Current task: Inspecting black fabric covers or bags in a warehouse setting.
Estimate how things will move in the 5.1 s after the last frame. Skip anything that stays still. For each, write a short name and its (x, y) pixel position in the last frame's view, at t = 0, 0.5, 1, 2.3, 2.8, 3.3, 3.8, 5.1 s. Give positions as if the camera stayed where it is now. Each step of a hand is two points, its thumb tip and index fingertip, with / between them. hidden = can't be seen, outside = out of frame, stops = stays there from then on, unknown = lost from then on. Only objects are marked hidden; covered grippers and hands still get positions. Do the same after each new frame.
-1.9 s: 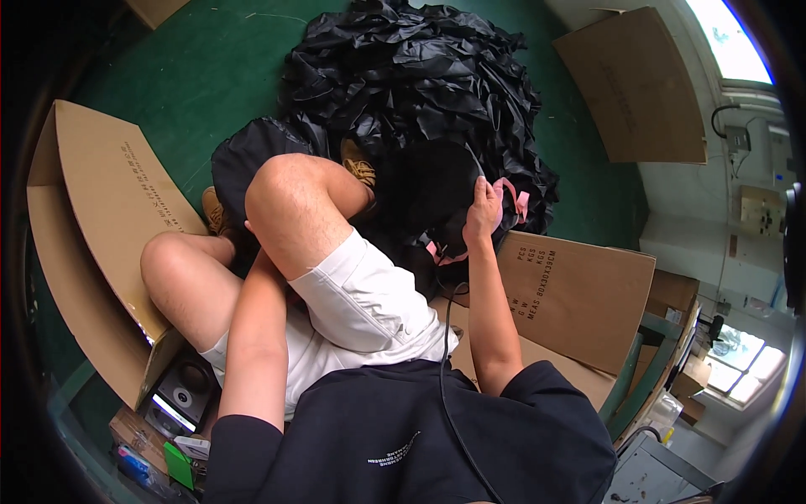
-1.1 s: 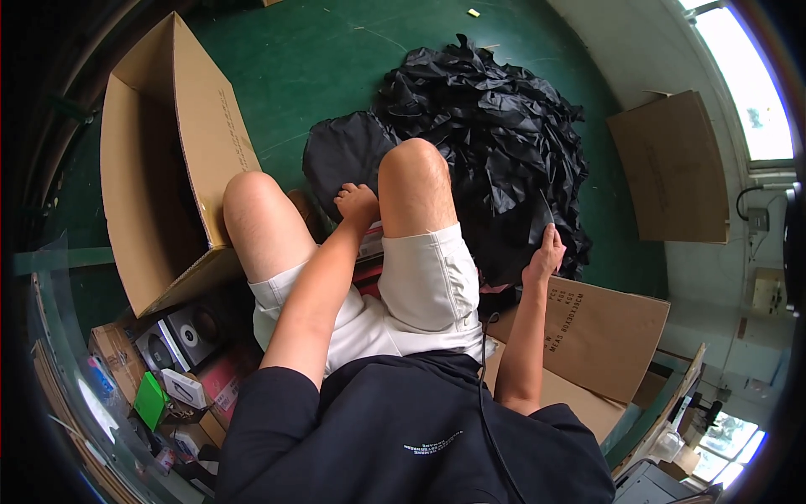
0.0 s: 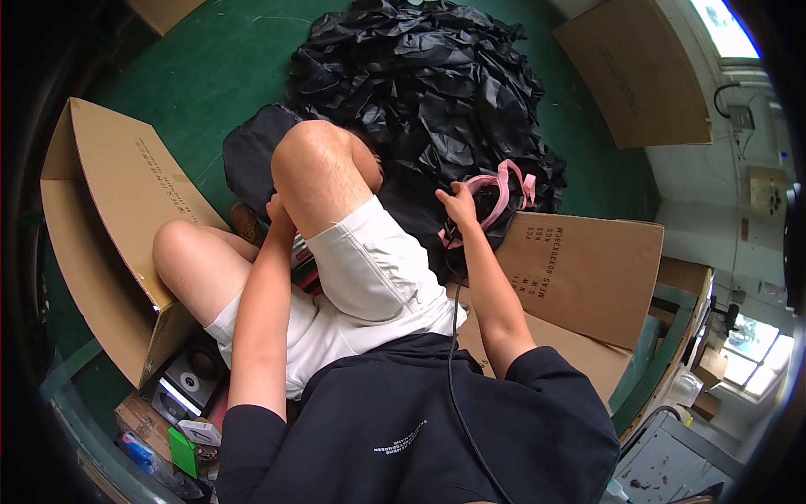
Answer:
black fabric cover: (416, 208) (420, 187) (390, 53) (253, 75) (255, 65) (245, 70) (244, 62) (235, 66)
left hand: (301, 195)/(285, 186) (308, 199)/(287, 186) (294, 75)/(310, 93) (199, 31)/(256, 17) (215, 44)/(206, 28) (197, 44)/(208, 45) (193, 44)/(202, 57) (174, 53)/(196, 49)
right hand: (437, 191)/(454, 183) (447, 144)/(447, 150) outside/(380, 2) (238, 57)/(262, 25) (273, 21)/(261, 22) (283, 28)/(273, 24) (282, 18)/(277, 14) (267, 35)/(271, 32)

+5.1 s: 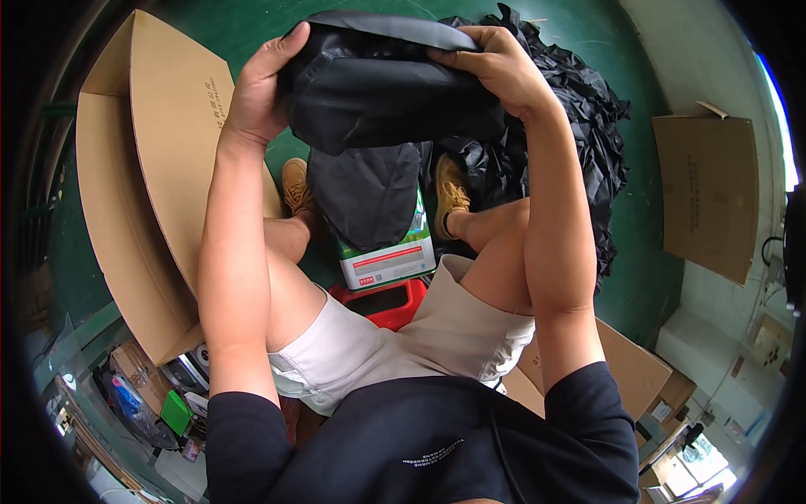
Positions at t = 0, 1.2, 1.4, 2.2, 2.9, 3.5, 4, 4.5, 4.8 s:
black fabric cover: (384, 83) (387, 78) (390, 75) (374, 90) (395, 109) (394, 81) (411, 80) (404, 87) (395, 82)
left hand: (305, 28)/(337, 35) (258, 26)/(308, 24) (266, 28)/(312, 21) (320, 24)/(349, 36) (356, 66)/(372, 69) (276, 34)/(315, 20) (245, 28)/(296, 1) (306, 28)/(328, 19) (294, 13)/(330, 8)
right hand: (434, 58)/(434, 51) (514, 6)/outside (521, 9)/outside (407, 99)/(390, 77) (446, 49)/(416, 47) (513, 20)/(450, 10) outside outside (454, 14)/(430, 15)

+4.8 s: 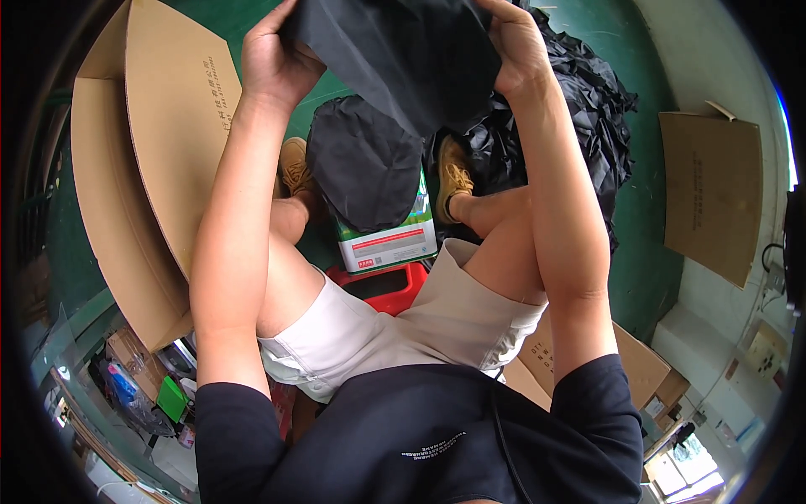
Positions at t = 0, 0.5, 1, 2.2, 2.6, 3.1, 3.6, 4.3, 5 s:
black fabric cover: (401, 57) (384, 58) (390, 53) (363, 148) (371, 150) (372, 140) (382, 141) (365, 151) (363, 153)
left hand: outside (288, 6)/(314, 1) (330, 18)/(345, 19) (325, 156)/(326, 164) (329, 146)/(333, 141) (304, 108)/(314, 108) (336, 107)/(329, 83) (313, 147)/(296, 130) (318, 141)/(300, 140)
right hand: outside (435, 4)/(412, 11) (442, 6)/(421, 9) (395, 157)/(397, 153) (402, 157)/(411, 155) (389, 163)/(396, 160) (388, 163)/(397, 159) (397, 167)/(401, 169) (388, 163)/(394, 164)

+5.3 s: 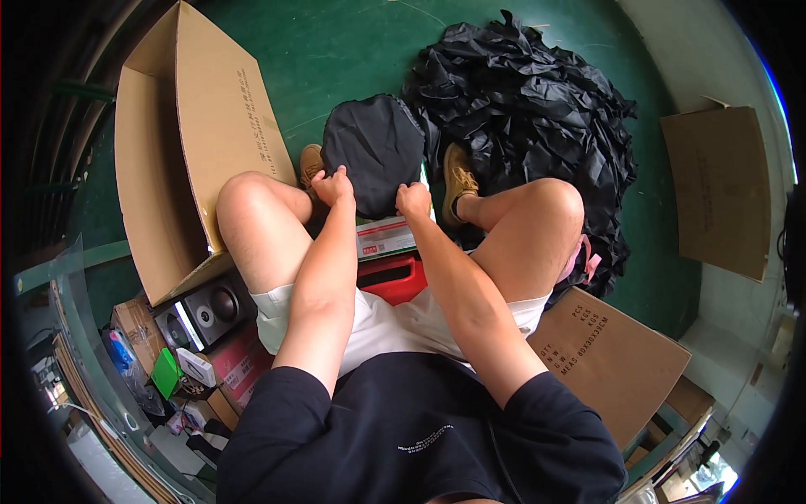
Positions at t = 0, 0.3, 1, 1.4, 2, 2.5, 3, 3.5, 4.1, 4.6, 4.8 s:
black fabric cover: hidden hidden hidden (578, 167) (583, 179) (436, 70) (390, 26) (369, 61) (373, 55) (369, 34) (370, 40)
left hand: (342, 165)/(324, 172) (353, 183)/(332, 186) (393, 200)/(359, 170) (393, 203)/(358, 174) (400, 199)/(366, 168) (394, 90)/(378, 72) (372, 31)/(375, 8) (336, 8)/(364, 19) (300, 11)/(322, 15) (261, 16)/(287, 1) (272, 15)/outside
right hand: (404, 188)/(405, 194) (402, 196)/(405, 199) (453, 108)/(457, 106) (576, 159)/(595, 166) (597, 145)/(597, 150) (485, 44)/(490, 40) (367, 51)/(370, 46) (418, 38)/(416, 27) (439, 2)/(423, 3) (540, 12)/outside (449, 8)/(421, 9)

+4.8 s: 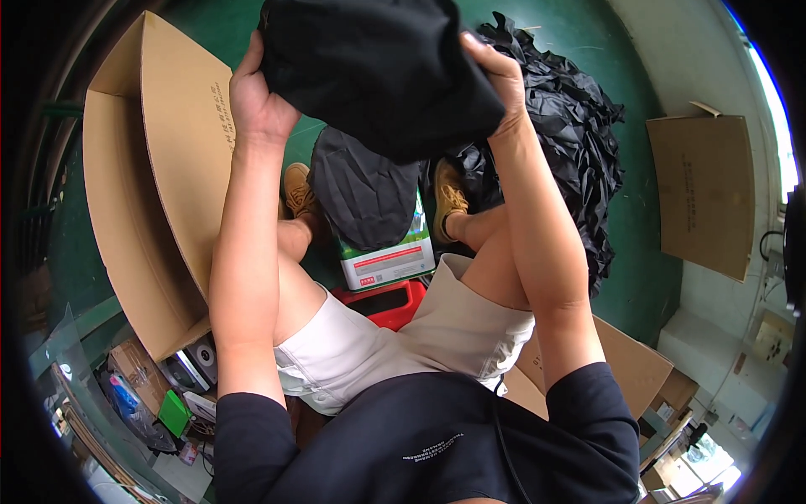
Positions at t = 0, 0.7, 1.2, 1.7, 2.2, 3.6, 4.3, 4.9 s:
black fabric cover: (378, 73) (390, 57) (398, 64) (384, 68) (394, 71) (361, 170) (366, 171) (375, 179)
left hand: (256, 36)/(283, 11) (269, 38)/(293, 21) (305, 50)/(311, 59) (274, 54)/(278, 71) (319, 45)/(330, 55) (332, 194)/(331, 204) (338, 209)/(323, 209) (393, 227)/(368, 188)
right hand: (474, 39)/(438, 35) (482, 30)/(451, 25) (464, 36)/(444, 34) (458, 25)/(430, 25) (455, 19)/(424, 19) (398, 206)/(397, 213) (401, 210)/(417, 206) (415, 126)/(418, 122)

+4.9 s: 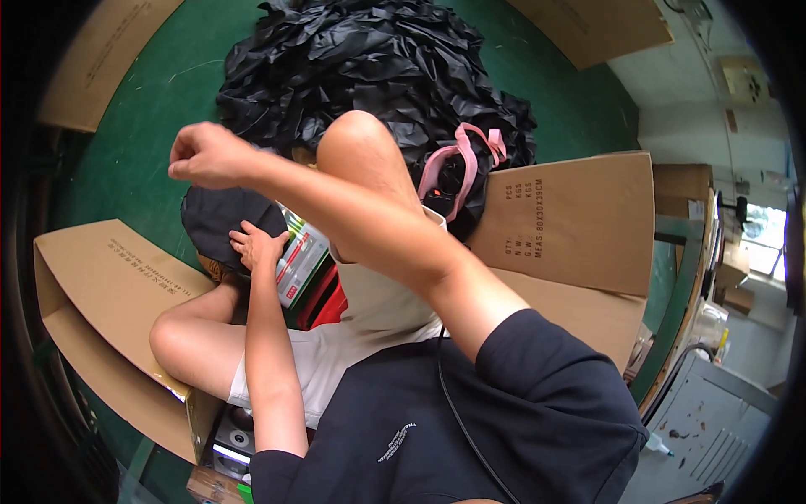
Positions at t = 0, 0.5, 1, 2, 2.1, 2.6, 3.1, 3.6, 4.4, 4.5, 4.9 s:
black fabric cover: hidden hidden (383, 148) (411, 82) (386, 69) (141, 129) (162, 175) (171, 156) (176, 186) (172, 191) (156, 181)
left hand: (283, 236)/(243, 224) (282, 248)/(241, 226) (269, 240)/(239, 228) (287, 244)/(253, 226) (292, 250)/(266, 240) (148, 153)/(136, 143) (117, 166)/(132, 157) (162, 170)/(94, 164) (124, 187)/(130, 180) (119, 186)/(126, 179) (115, 193)/(130, 184)
right hand: (178, 171)/(184, 164) (448, 146)/(448, 146) (388, 144)/(395, 129) (416, 35)/(420, 31) (385, 9)/outside (158, 103)/(147, 66) (173, 97)/(177, 83) (167, 104)/(164, 104) (176, 121)/(173, 118) (186, 118)/(180, 120) (167, 87)/(157, 114)

